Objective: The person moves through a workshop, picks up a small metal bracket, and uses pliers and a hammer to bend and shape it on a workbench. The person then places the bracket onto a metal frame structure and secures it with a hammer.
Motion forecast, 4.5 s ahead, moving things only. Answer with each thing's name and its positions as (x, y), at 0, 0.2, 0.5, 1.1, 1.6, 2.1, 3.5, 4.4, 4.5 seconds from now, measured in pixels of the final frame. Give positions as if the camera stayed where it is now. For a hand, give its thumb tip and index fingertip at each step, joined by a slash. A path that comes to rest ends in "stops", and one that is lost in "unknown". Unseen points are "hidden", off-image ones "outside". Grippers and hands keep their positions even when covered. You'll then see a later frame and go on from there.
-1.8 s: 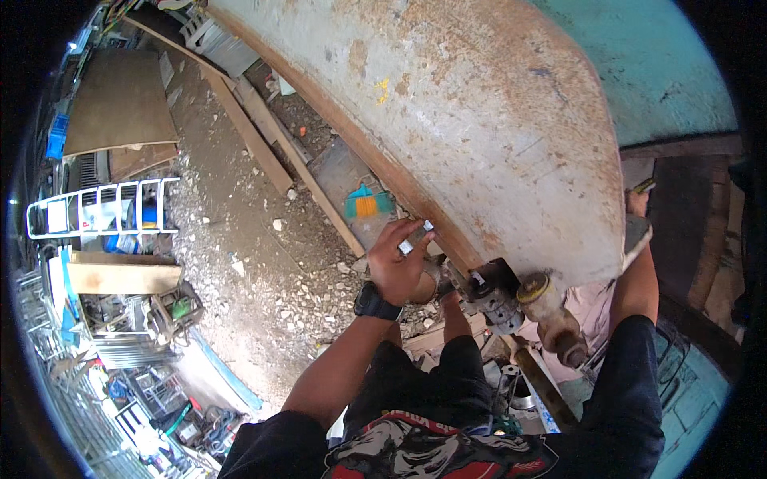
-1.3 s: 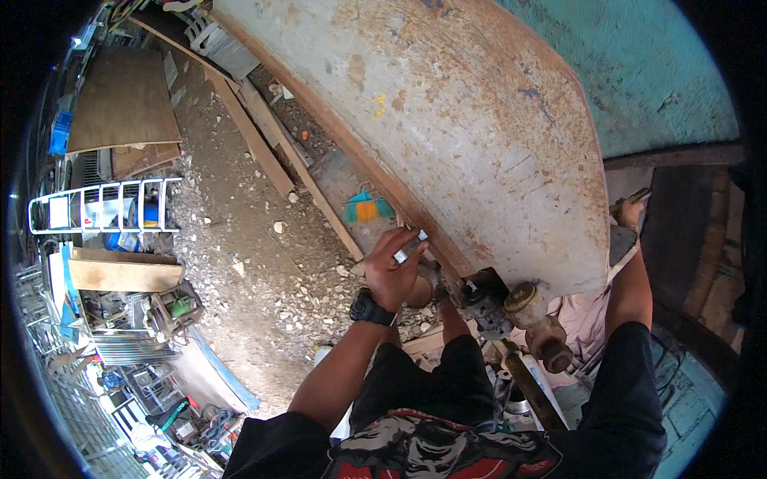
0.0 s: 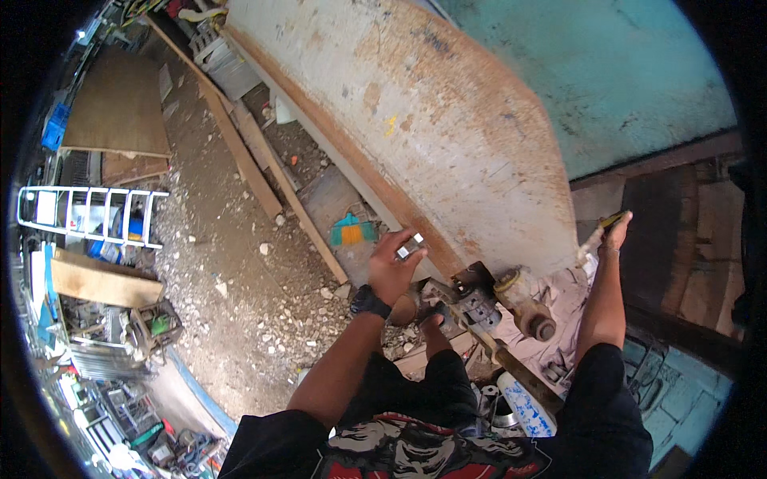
small bent metal bracket: (410, 245) (419, 239) (419, 239) (419, 239) (419, 239) (419, 239) (428, 218) (436, 214) (438, 212)
yellow clamp lever of the bending machine: (612, 220) (619, 252) (586, 309) (508, 368) stops
left hand: (429, 252)/(416, 226) (393, 284)/(370, 249) (332, 323)/(329, 308) (305, 305)/(305, 302) (331, 309)/(325, 311) (371, 310)/(368, 303) (432, 226)/(425, 197) (443, 218)/(436, 204) (444, 217)/(440, 201)
right hand: (635, 220)/(621, 221) (659, 249)/(636, 240) (626, 314)/(628, 291) (522, 404)/(535, 387) unknown

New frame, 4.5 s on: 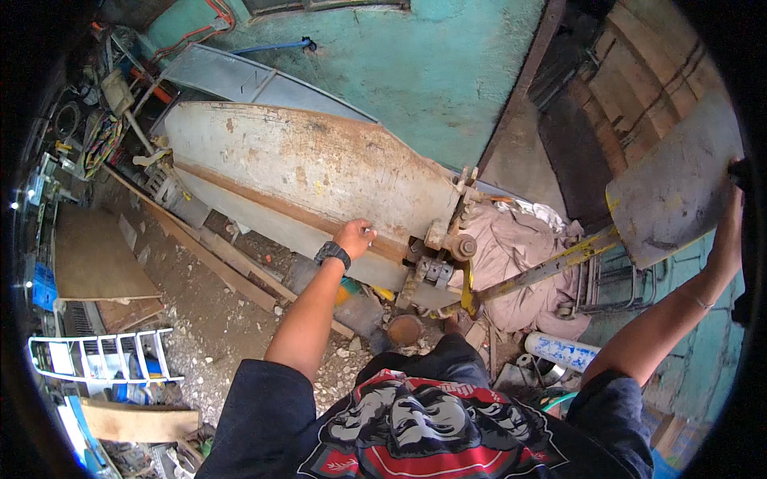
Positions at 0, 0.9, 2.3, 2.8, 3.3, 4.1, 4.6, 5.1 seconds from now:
small bent metal bracket: (368, 230) (376, 230) (378, 244) (355, 244) (166, 289) (99, 346) (78, 298) (69, 280)
yellow clamp lever of the bending machine: (467, 287) (467, 287) (505, 194) (509, 201) hidden hidden hidden hidden
bending machine arm with gray cylindrical counterweight: (674, 183) (701, 266) hidden hidden hidden hidden hidden hidden
left hand: (376, 233)/(370, 227) (377, 229)/(381, 222) (375, 249)/(379, 237) (350, 247)/(355, 238) (169, 311)/(159, 305) (111, 360)/(105, 354) (85, 310)/(84, 304) (72, 291)/(73, 287)

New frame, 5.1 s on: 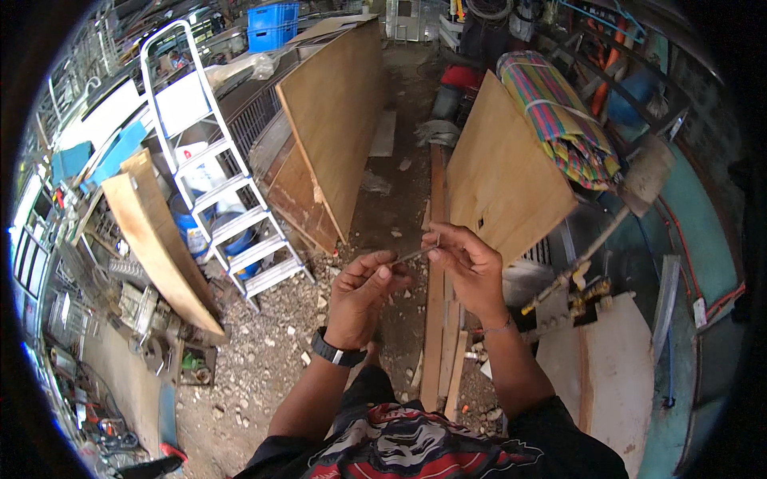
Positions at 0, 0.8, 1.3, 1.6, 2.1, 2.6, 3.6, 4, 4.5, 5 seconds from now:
small bent metal bracket: (415, 254) (389, 101) (379, 74) (381, 54) (390, 43) (395, 30) (374, 45) (364, 34) (350, 23) (327, 22)
left hand: (385, 270)/(391, 255) (383, 99)/(388, 100) (376, 73)/(379, 74) (379, 52)/(382, 53) (389, 43)/(391, 45) (395, 29)/(397, 31) (374, 44)/(374, 46) (365, 33)/(364, 35) (350, 22)/(349, 24) (326, 22)/(326, 23)
right hand: (431, 253)/(432, 226) (430, 107)/(435, 105) (420, 11)/(407, 12) (410, 8)/(398, 10) (414, 5)/(404, 7) (418, 12)/(412, 16) outside outside (379, 43)/(380, 44) (348, 34)/(348, 35)

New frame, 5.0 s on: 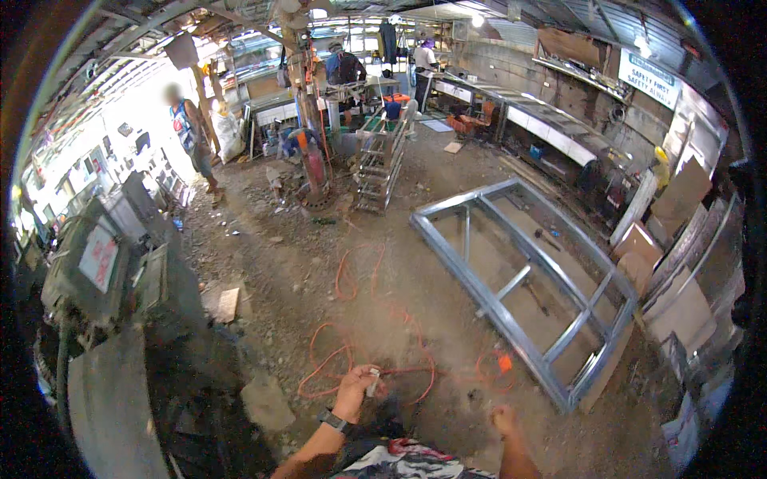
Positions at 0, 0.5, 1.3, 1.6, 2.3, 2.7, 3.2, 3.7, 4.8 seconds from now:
small bent metal bracket: (373, 382) (390, 216) (400, 126) (416, 108) (430, 106) (438, 96) (442, 91) (438, 93) (458, 77)
left hand: (368, 375)/(372, 374) (384, 209)/(395, 214) (402, 123)/(404, 128) (417, 106)/(419, 110) (431, 104)/(431, 108) (440, 95)/(440, 97) (440, 89)/(441, 92) (438, 91)/(438, 93) (458, 77)/(459, 77)
right hand: (487, 413)/(486, 413) (477, 356)/(475, 360) (447, 199)/(447, 202) (451, 210)/(451, 212) (470, 133)/(470, 134) (465, 139)/(465, 142) (465, 132)/(466, 134) (464, 99)/(464, 100) (496, 105)/(499, 107)

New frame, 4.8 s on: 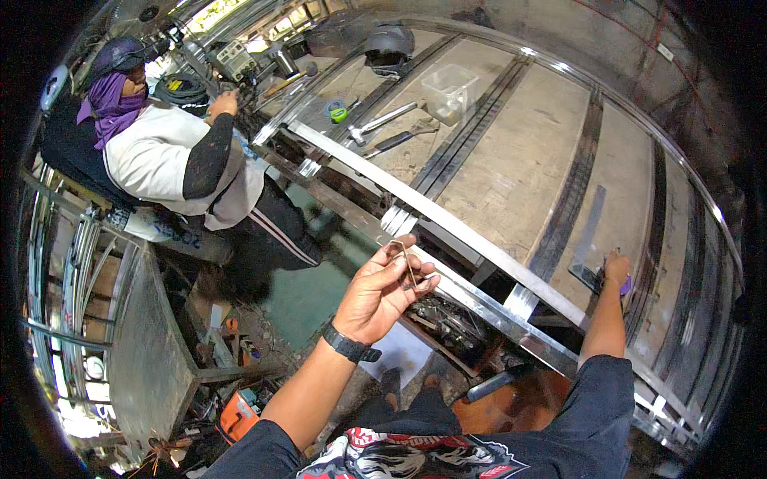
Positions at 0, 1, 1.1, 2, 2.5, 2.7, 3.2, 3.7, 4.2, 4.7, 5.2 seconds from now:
small bent metal bracket: (405, 262) (385, 245) (374, 245) (352, 246) (349, 268) (349, 283) (349, 301) (328, 269) (316, 271) (317, 277) (314, 280)
small bent metal bracket: (615, 253) (375, 268) (357, 268) (317, 263) (332, 331) (275, 351) (293, 343) (289, 295) (276, 296) (279, 304) (277, 307)
left hand: (406, 257)/(417, 240) (382, 258)/(390, 236) (372, 258)/(379, 237) (347, 250)/(359, 239) (344, 255)/(364, 242) (344, 263)/(369, 254) (352, 293)/(377, 269) (320, 260)/(330, 227) (310, 259)/(316, 234) (313, 272)/(313, 231) (311, 277)/(308, 228)
right hand: (617, 253)/(622, 259) (423, 275)/(424, 264) (411, 275)/(413, 265) (373, 299)/(374, 291) (402, 337)/(417, 318) (360, 320)/(350, 287) (344, 308)/(338, 272) (322, 319)/(354, 283) (325, 320)/(327, 307) (321, 325)/(328, 316) (318, 323)/(327, 311)

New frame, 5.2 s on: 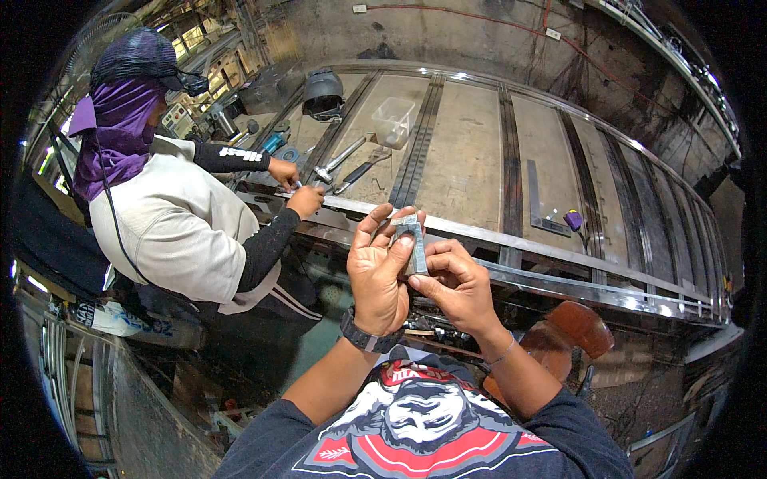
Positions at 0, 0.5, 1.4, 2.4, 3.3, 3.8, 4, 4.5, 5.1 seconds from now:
small bent metal bracket: (407, 243) (408, 249) (410, 250) (416, 241) (451, 246) (461, 241) (456, 233) (430, 203) (430, 188)
small bent metal bracket: (418, 245) (419, 252) (421, 251) (427, 247) (461, 254) (469, 249) (464, 240) (436, 211) (434, 195)
left hand: (408, 239)/(389, 207) (410, 244)/(391, 211) (410, 248)/(414, 240) (411, 234)/(420, 229) (440, 234)/(453, 233) (450, 230)/(460, 229) (447, 224)/(456, 223) (421, 192)/(433, 192) (424, 179)/(435, 181)
right hand: (415, 283)/(417, 272) (412, 289)/(418, 277) (417, 290)/(425, 278) (437, 284)/(441, 260) (476, 287)/(481, 255) (483, 281)/(489, 258) (478, 272)/(483, 250) (449, 239)/(455, 218) (444, 226)/(452, 207)

